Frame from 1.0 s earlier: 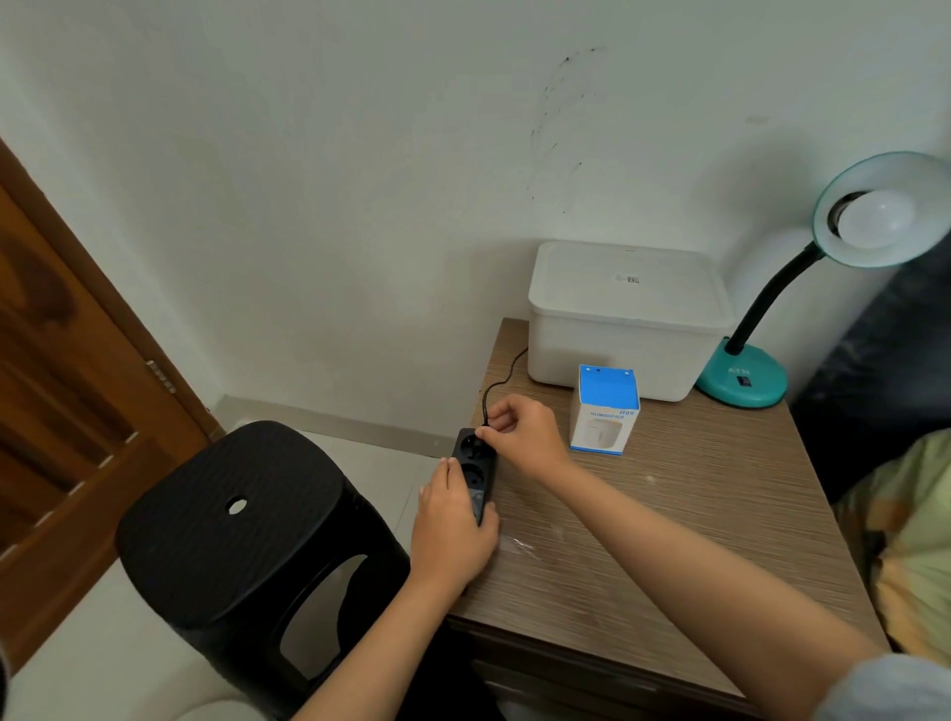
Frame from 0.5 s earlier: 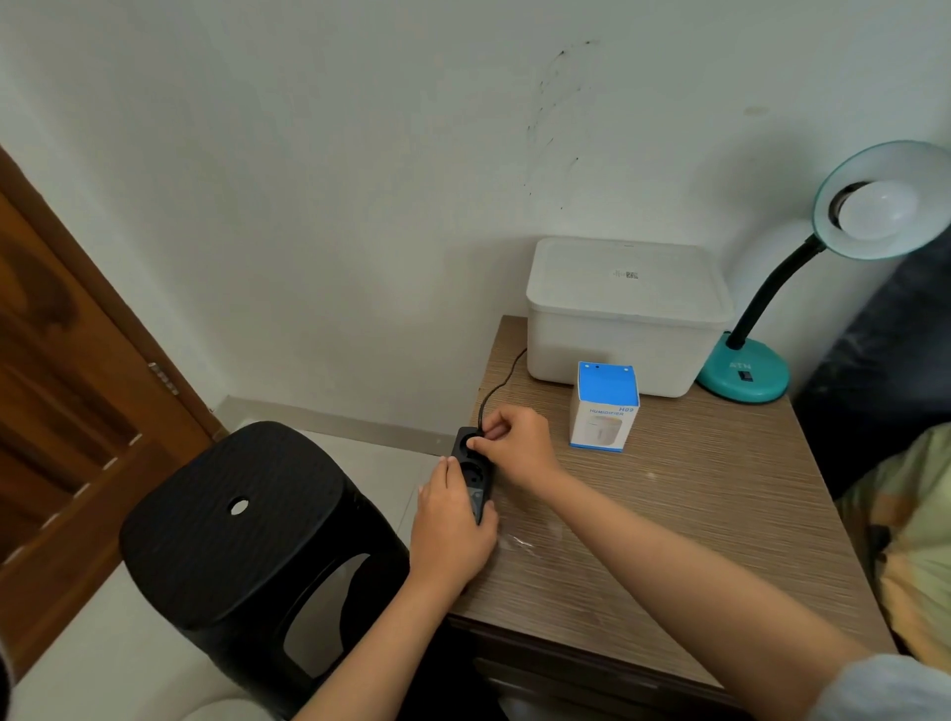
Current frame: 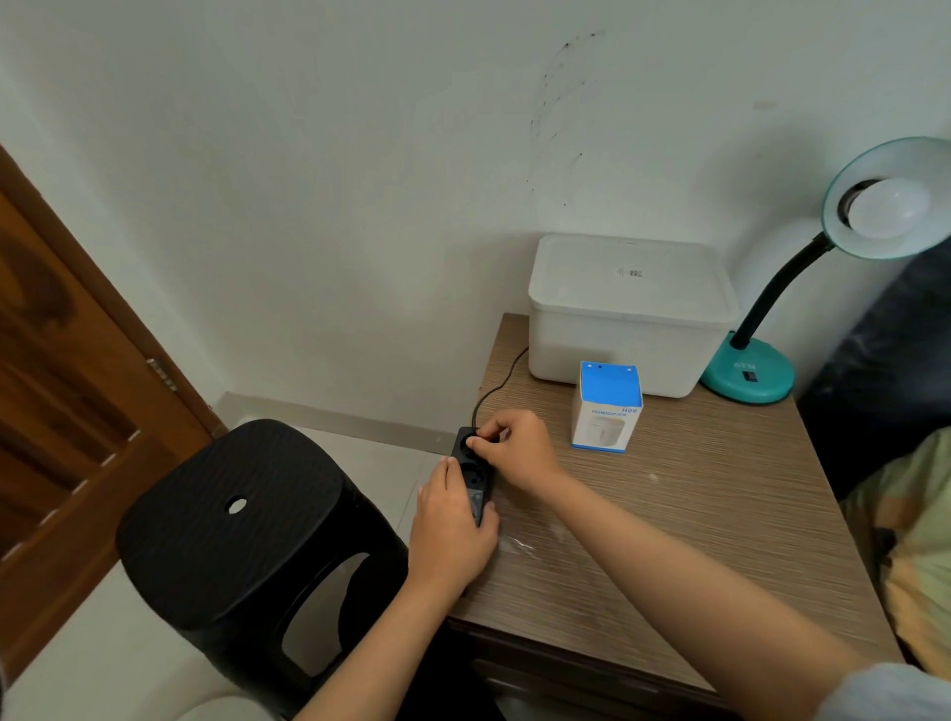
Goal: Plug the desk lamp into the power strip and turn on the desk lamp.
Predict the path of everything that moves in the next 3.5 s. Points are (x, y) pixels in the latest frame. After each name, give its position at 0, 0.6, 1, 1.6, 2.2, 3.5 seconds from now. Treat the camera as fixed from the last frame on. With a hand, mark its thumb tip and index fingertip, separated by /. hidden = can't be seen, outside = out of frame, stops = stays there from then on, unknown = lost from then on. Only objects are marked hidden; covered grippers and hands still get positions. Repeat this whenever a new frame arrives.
left hand: (492, 500)/(453, 452) (529, 513)/(495, 456) (716, 514)/(697, 473) (740, 468)/(726, 423) stops
right hand: (470, 441)/(478, 444) (539, 495)/(536, 490) (733, 454)/(734, 439) (741, 391)/(754, 370) stops

